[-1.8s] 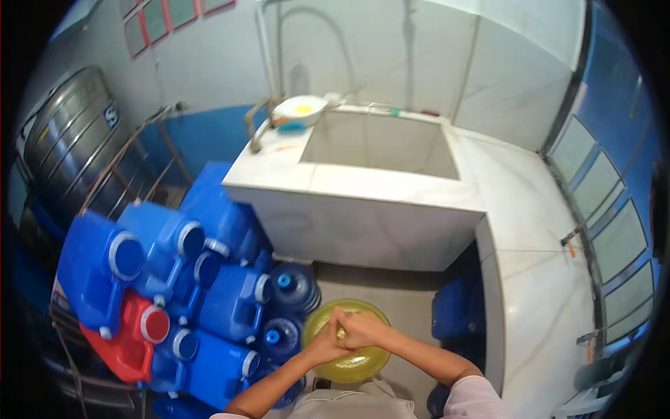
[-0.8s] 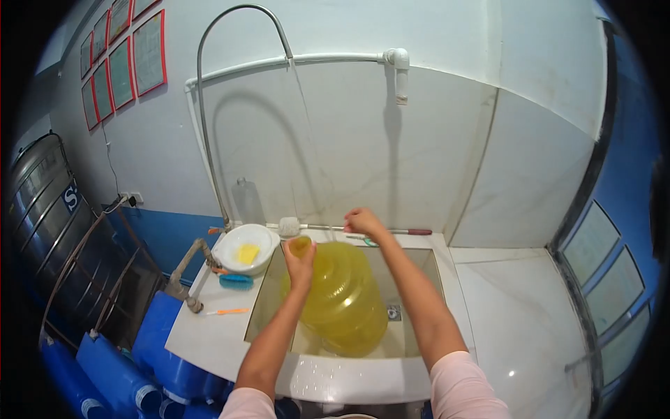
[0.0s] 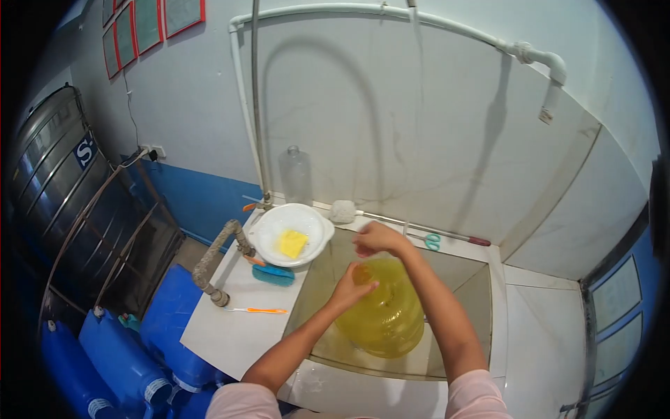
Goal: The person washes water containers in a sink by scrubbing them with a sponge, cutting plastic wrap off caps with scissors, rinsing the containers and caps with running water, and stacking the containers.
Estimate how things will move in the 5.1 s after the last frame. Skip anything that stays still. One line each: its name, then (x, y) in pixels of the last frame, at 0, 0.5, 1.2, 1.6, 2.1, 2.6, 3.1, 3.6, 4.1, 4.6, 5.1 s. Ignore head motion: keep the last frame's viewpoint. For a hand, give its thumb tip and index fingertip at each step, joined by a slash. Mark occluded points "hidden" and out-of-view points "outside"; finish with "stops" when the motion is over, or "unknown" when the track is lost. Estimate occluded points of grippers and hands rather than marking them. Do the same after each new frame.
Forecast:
yellow translucent water jug: (381, 309) (350, 323) (387, 315) (378, 324) (387, 324) (408, 323) (414, 322) (432, 326) (437, 324) (420, 322) (398, 324)
yellow sponge: (292, 243) (336, 242) (362, 330) (391, 333) (401, 315) (399, 294) (401, 291) (429, 289) (444, 307) (420, 268) (321, 236)
left hand: (378, 282)/(367, 263) (337, 313)/(331, 300) (355, 290)/(350, 283) (331, 301)/(323, 299) (336, 303)/(332, 304) (366, 310)/(361, 306) (378, 312)/(374, 306) (431, 315)/(427, 313) (458, 291)/(453, 289) (413, 273)/(423, 270) (387, 276)/(394, 274)
right hand: (352, 242)/(351, 243) (327, 254)/(330, 242) (377, 324)/(376, 312) (393, 327)/(397, 319) (404, 314)/(405, 313) (416, 296)/(408, 295) (417, 290)/(405, 294) (435, 298)/(435, 287) (447, 324)/(448, 310) (436, 270)/(425, 271) (336, 250)/(334, 250)

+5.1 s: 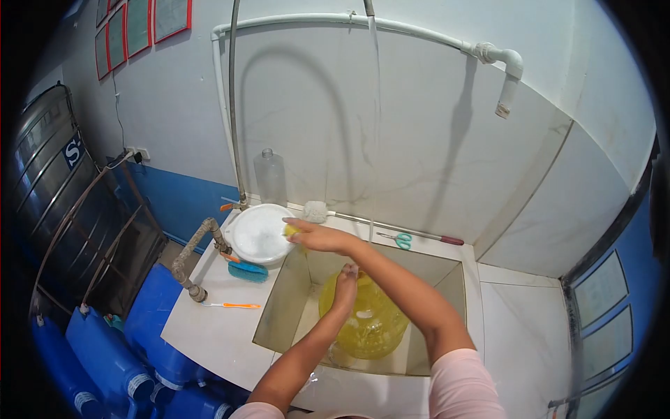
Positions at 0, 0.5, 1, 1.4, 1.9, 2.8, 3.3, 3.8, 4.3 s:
yellow translucent water jug: (365, 314) (367, 299) (369, 298) (369, 295) (370, 294) (375, 294) (397, 314) (446, 292) (394, 314)
yellow sponge: (291, 229) (262, 241) stops
left hand: (354, 267)/(361, 266) (353, 246)/(355, 241) (358, 238)/(361, 237) (360, 238)/(362, 235) (361, 238)/(365, 237) (352, 233)/(368, 237) (343, 288)/(336, 284) (341, 275)/(350, 270) (317, 288)/(309, 280)
right hand: (301, 238)/(300, 240) (366, 216)/(362, 219) (369, 218)/(365, 220) (369, 219)/(365, 221) (369, 219)/(367, 222) (363, 246)/(375, 236) (433, 272)/(455, 263) (568, 277)/(565, 274) (516, 303)/(509, 304)

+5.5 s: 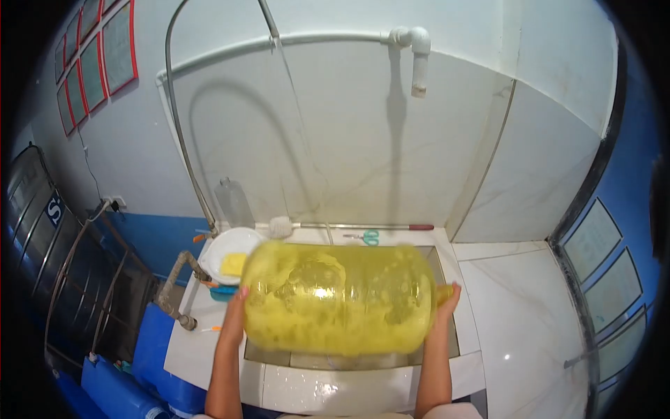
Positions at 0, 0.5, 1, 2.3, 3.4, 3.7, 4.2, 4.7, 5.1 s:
yellow translucent water jug: (340, 299) (334, 291) (326, 310) (305, 319) (309, 313) (323, 319) (344, 315) (366, 303) (358, 310)
orange valve lever: (210, 284) (210, 284) (210, 284) (210, 284) (210, 284) (210, 284) (210, 284) (212, 284) (199, 277)
left hand: (238, 286)/(253, 284) (217, 308)/(233, 297) (222, 309)/(234, 299) (214, 310)/(218, 298) (239, 287)/(240, 277) (277, 300)/(272, 297) (318, 305)/(306, 308) (205, 281)/(214, 285) (191, 269)/(195, 269)
right hand: (459, 280)/(449, 283) (460, 263)/(449, 267) (446, 271)/(438, 274) (410, 287)/(396, 286) (370, 287)/(356, 290) (368, 300)/(356, 305) (381, 311)/(373, 318) (401, 287)/(406, 277) (387, 310)/(398, 295)

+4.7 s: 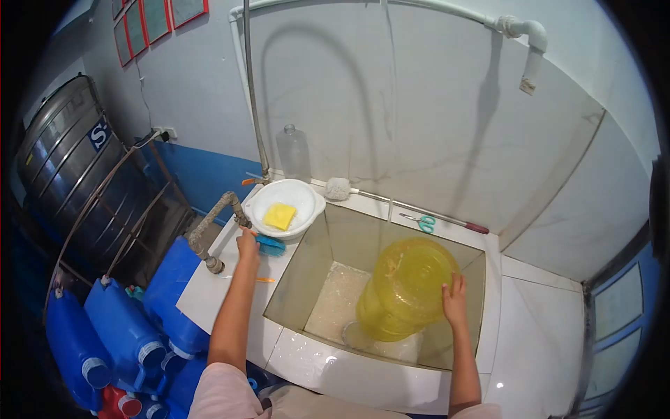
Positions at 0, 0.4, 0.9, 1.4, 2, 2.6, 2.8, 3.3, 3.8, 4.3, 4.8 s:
yellow translucent water jug: (406, 290) (397, 296) (385, 291) (386, 282) (393, 283) (391, 280) (391, 281) (394, 286) (392, 283) (391, 279) (397, 285)
orange valve lever: (251, 231) (239, 222) (235, 215) stops
left hand: (245, 227)/(253, 233) (233, 212)/(237, 212) (371, 277)/(355, 252) (388, 259)/(384, 234) (390, 258)/(382, 235) (391, 249)/(375, 226) (391, 250)/(377, 226) (402, 257)/(386, 231) (394, 255)/(384, 230) (391, 253)/(381, 227) (406, 258)/(391, 232)
right hand: (446, 285)/(453, 275) (426, 305)/(442, 292) (385, 208)/(380, 212) (386, 213)/(380, 215) (391, 208)/(384, 212) stops

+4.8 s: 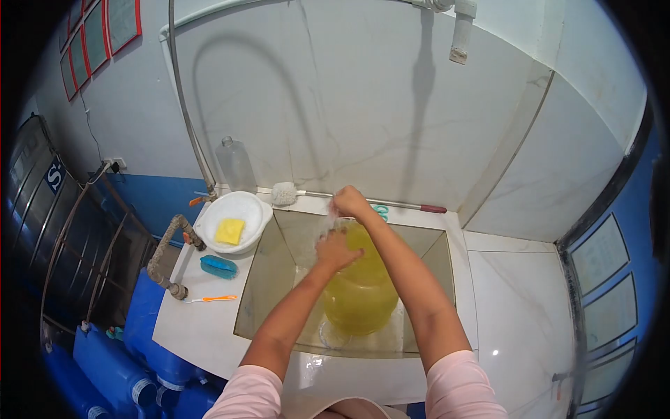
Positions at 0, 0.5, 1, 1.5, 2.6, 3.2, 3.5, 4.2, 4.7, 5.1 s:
yellow translucent water jug: (358, 281) (372, 290) (365, 299) hidden (367, 299) (403, 278) (426, 260) (357, 227) (238, 204) (223, 203)
orange valve lever: (187, 238) (187, 238) hidden hidden (199, 250) stops
left hand: (362, 252)/(342, 229) (281, 257)/(280, 251) (191, 236)/(185, 223) (203, 211)/(199, 209) (217, 258)/(212, 250) (339, 225)/(359, 224) (338, 259)/(359, 265) (311, 280)/(320, 269) (285, 270)/(294, 264) (288, 270)/(297, 266)
right hand: (337, 202)/(335, 209) (389, 271)/(402, 255) (384, 286)/(398, 266) unknown

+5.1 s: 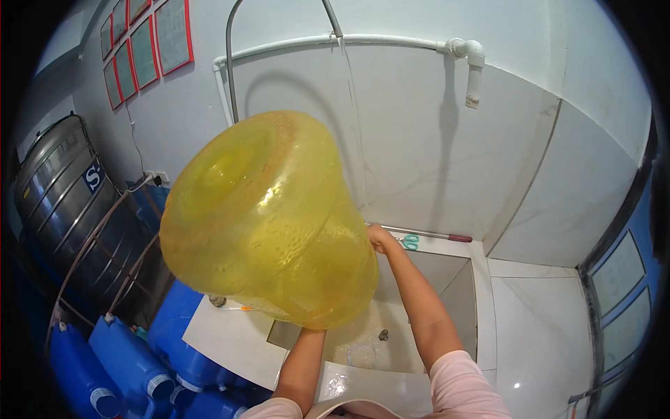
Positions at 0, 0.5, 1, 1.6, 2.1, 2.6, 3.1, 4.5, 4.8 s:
yellow translucent water jug: (272, 222) (410, 248) (423, 247) (552, 388) hidden hidden hidden hidden hidden
blue rectangular water container: (80, 372) (80, 372) (80, 372) (80, 372) (80, 372) (80, 372) (80, 372) hidden (87, 303)
left hand: (326, 285)/(333, 283) (370, 296)/(376, 295) (403, 308)/(409, 307) (461, 355)/(467, 352) unknown
right hand: (357, 235)/(355, 238) (436, 291)/(421, 287) (492, 300)/(480, 287) unknown

